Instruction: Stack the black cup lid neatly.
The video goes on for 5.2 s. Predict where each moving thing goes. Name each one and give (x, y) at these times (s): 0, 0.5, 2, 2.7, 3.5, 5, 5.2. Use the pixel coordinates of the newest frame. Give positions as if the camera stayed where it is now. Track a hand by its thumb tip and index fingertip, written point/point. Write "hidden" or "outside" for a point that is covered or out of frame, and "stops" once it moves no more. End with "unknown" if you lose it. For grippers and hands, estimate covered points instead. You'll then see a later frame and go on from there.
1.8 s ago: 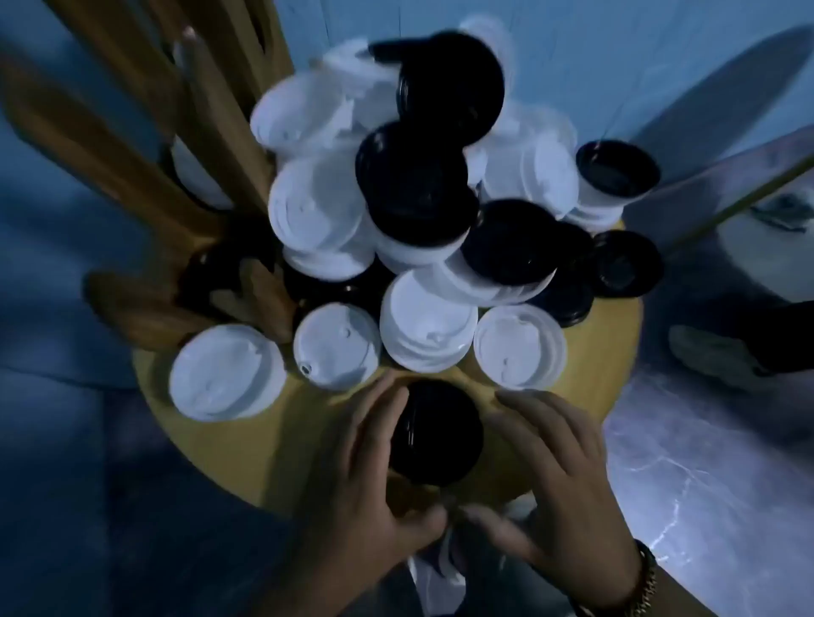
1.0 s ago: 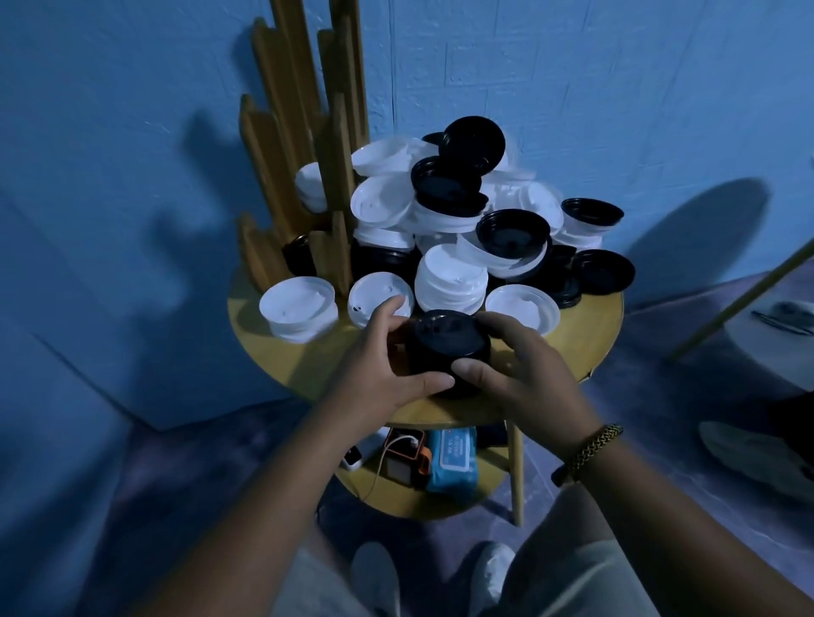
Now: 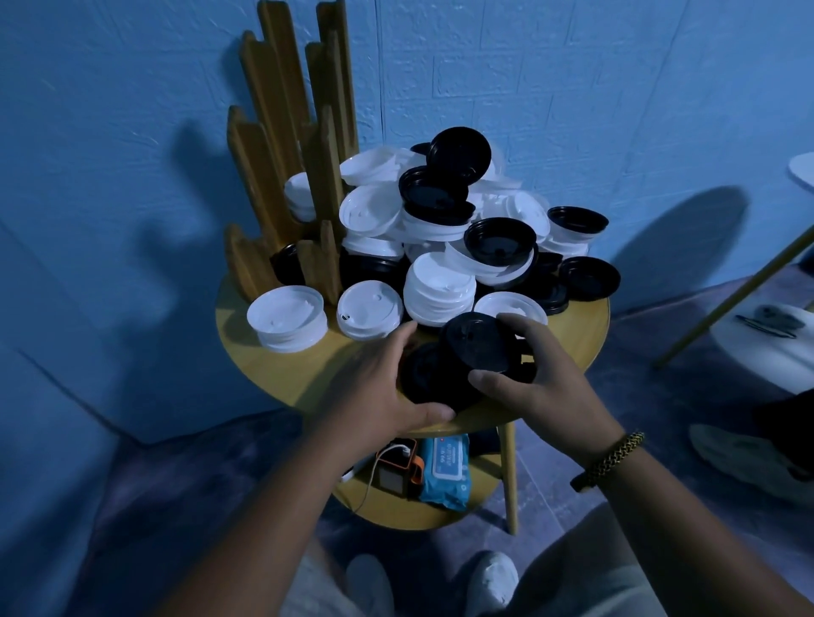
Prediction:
black cup lid: (481, 343) (444, 374) (431, 362) (431, 362) (431, 362) hidden hidden
black cup lid: (434, 190) (434, 190) (434, 190) (422, 190) (460, 324) (442, 369) (441, 372)
left hand: (451, 408)/(415, 313) (440, 422)/(408, 309) (440, 380)/(424, 316) (442, 390)/(419, 311) (444, 404)/(427, 331) (437, 415)/(427, 343) (440, 410)/(424, 316)
right hand: (469, 373)/(496, 315) (440, 403)/(447, 327) (458, 302)/(460, 280) (420, 211)/(424, 215) (498, 322)/(503, 280) (421, 399)/(456, 333) (423, 404)/(448, 324)

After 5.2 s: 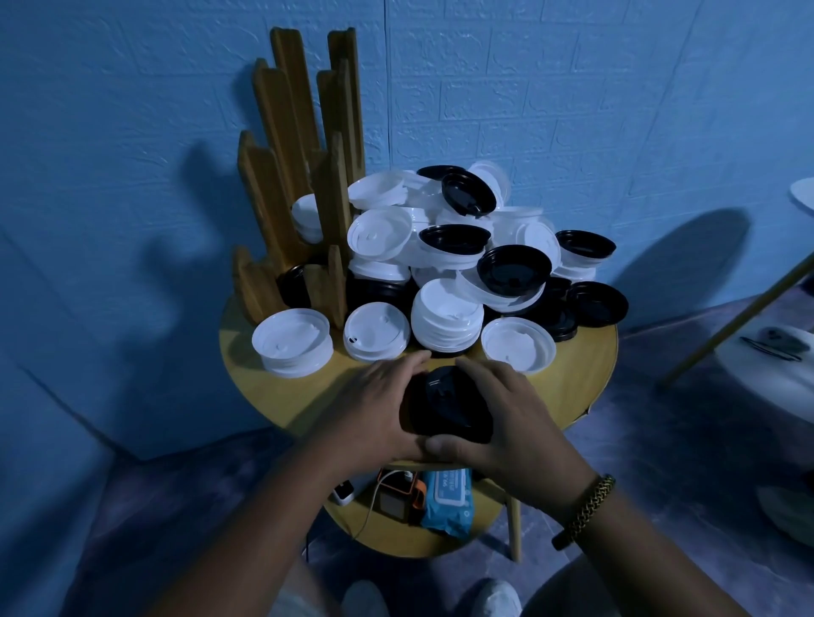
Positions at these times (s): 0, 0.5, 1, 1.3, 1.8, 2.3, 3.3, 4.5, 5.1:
black cup lid: (514, 270) (514, 270) (514, 270) (514, 270) (514, 270) (514, 270) (518, 268) (472, 388) (492, 380)
left hand: (446, 441)/(431, 343) (446, 445)/(431, 344) (444, 443)/(439, 349) (446, 420)/(439, 352) (441, 427)/(441, 353) (450, 428)/(445, 352) (451, 421)/(432, 342) (449, 442)/(442, 359) (455, 450)/(430, 363)
right hand: (430, 438)/(455, 352) (434, 425)/(448, 358) (451, 411)/(451, 362) (452, 413)/(454, 363) (451, 429)/(459, 362) (466, 424)/(463, 361) (530, 287)/(519, 280) (450, 388)/(463, 357) (487, 411)/(493, 337)

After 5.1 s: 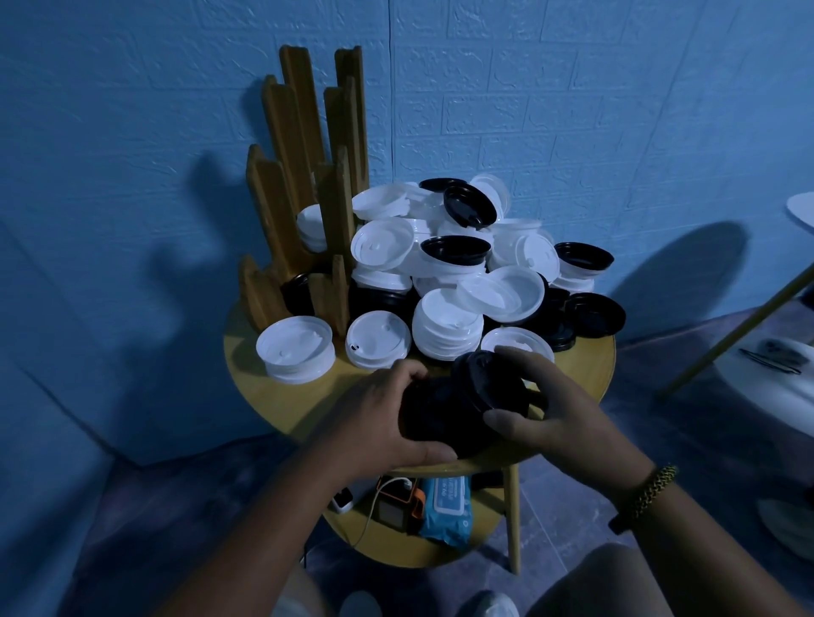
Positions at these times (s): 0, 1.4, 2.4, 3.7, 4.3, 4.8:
black cup lid: (491, 388) (447, 400) (442, 408) stops
black cup lid: (455, 249) (455, 249) (454, 249) (451, 386) (456, 354) (471, 386)
left hand: (455, 458)/(431, 371) (451, 431)/(439, 362) (441, 426)/(427, 351) (414, 370)/(420, 351) (414, 365)/(418, 352) (448, 449)/(408, 336)
right hand: (486, 418)/(492, 347) (455, 442)/(445, 376) (490, 258)/(476, 247) (460, 333)/(441, 334) (428, 396)/(473, 302) (462, 419)/(467, 345)

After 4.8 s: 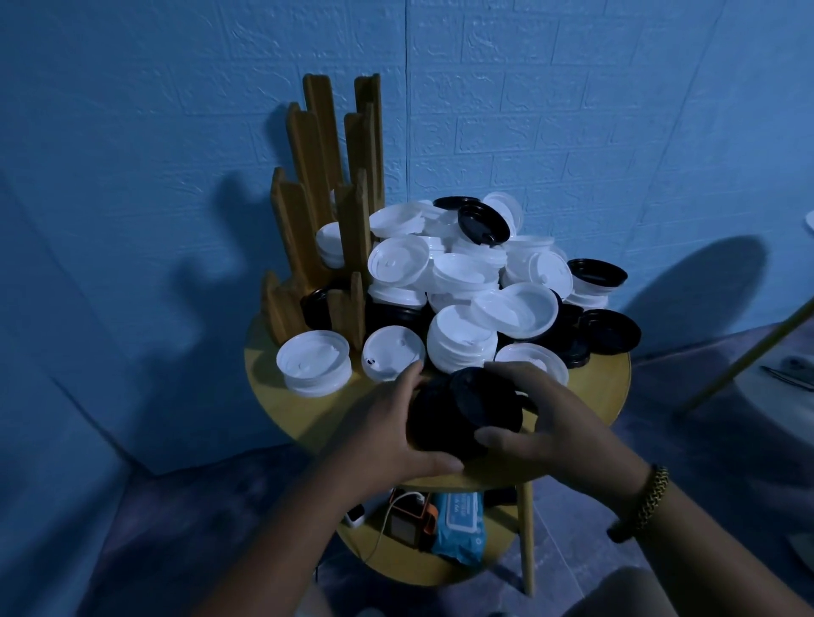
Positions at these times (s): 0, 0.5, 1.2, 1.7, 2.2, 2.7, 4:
black cup lid: (486, 402) (457, 409) (452, 414) (451, 415) (444, 417) (466, 418) (466, 418)
black cup lid: (609, 331) (609, 331) (609, 331) (609, 331) (609, 331) (609, 331) (550, 358)
left hand: (463, 464)/(423, 352) (456, 465)/(428, 359) (454, 466)/(435, 363) (456, 465)/(434, 363) (464, 447)/(447, 365) (468, 444)/(451, 366) (486, 445)/(455, 351)
right hand: (477, 435)/(482, 361) (466, 440)/(440, 386) (457, 446)/(431, 379) (448, 435)/(435, 379) (454, 407)/(440, 371) (498, 394)/(489, 374) (593, 372)/(578, 343)

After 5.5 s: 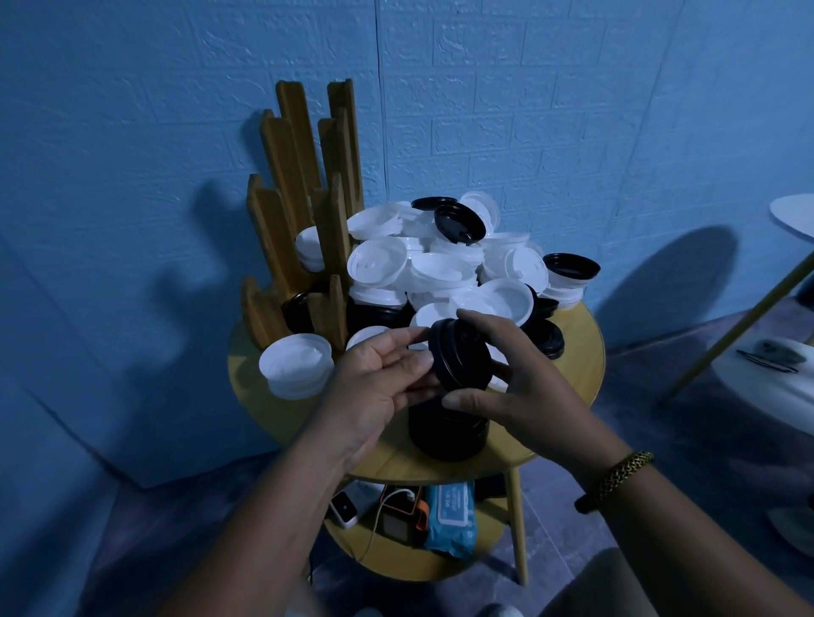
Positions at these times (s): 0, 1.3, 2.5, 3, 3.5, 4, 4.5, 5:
black cup lid: (459, 355) (444, 404) (449, 406) (456, 393) (447, 404) (447, 407) (445, 408) (438, 406)
left hand: (424, 358)/(430, 329) (460, 463)/(426, 357) (462, 466)/(437, 364) (457, 458)/(422, 349) (458, 463)/(432, 358) (457, 467)/(432, 358) (461, 465)/(433, 361) (459, 455)/(436, 361)
right hand: (446, 399)/(455, 312) (427, 427)/(424, 365) (441, 427)/(428, 370) (449, 417)/(447, 367) (429, 427)/(438, 368) (458, 433)/(429, 382) (440, 439)/(431, 376) (429, 426)/(421, 381)

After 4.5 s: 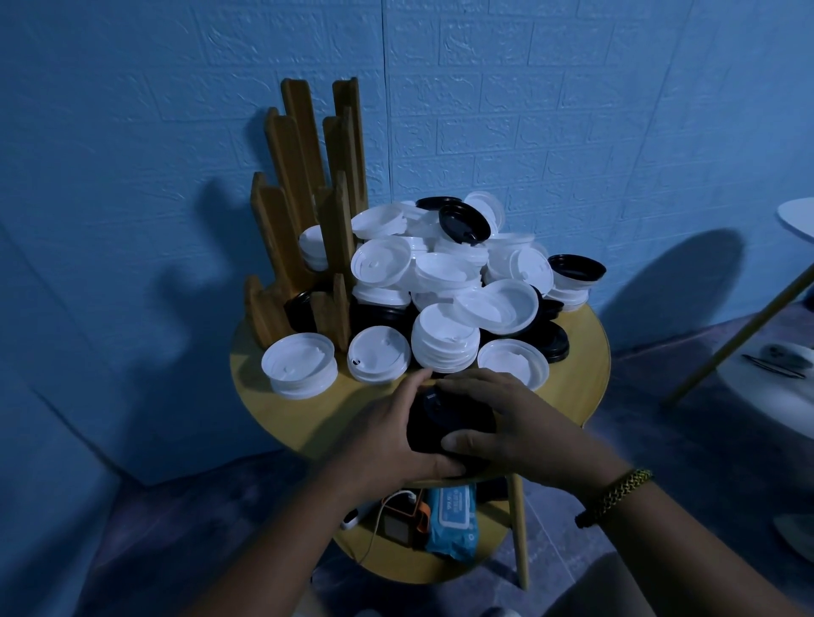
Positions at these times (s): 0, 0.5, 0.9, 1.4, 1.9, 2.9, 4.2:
black cup lid: (449, 410) (442, 408) (445, 406) (447, 398) (443, 393) (422, 388) (422, 388)
black cup lid: (464, 223) (464, 223) (464, 223) (464, 223) (464, 223) (464, 223) (461, 369)
left hand: (465, 468)/(437, 362) (462, 458)/(440, 362) (455, 453)/(440, 361) (460, 448)/(436, 354) (456, 454)/(425, 352) (445, 411)/(421, 349) (445, 426)/(422, 354)
right hand: (443, 441)/(434, 377) (432, 427)/(424, 382) (428, 431)/(424, 386) (435, 412)/(443, 364) (432, 414)/(446, 360) (477, 268)/(475, 263) (468, 387)/(481, 341)

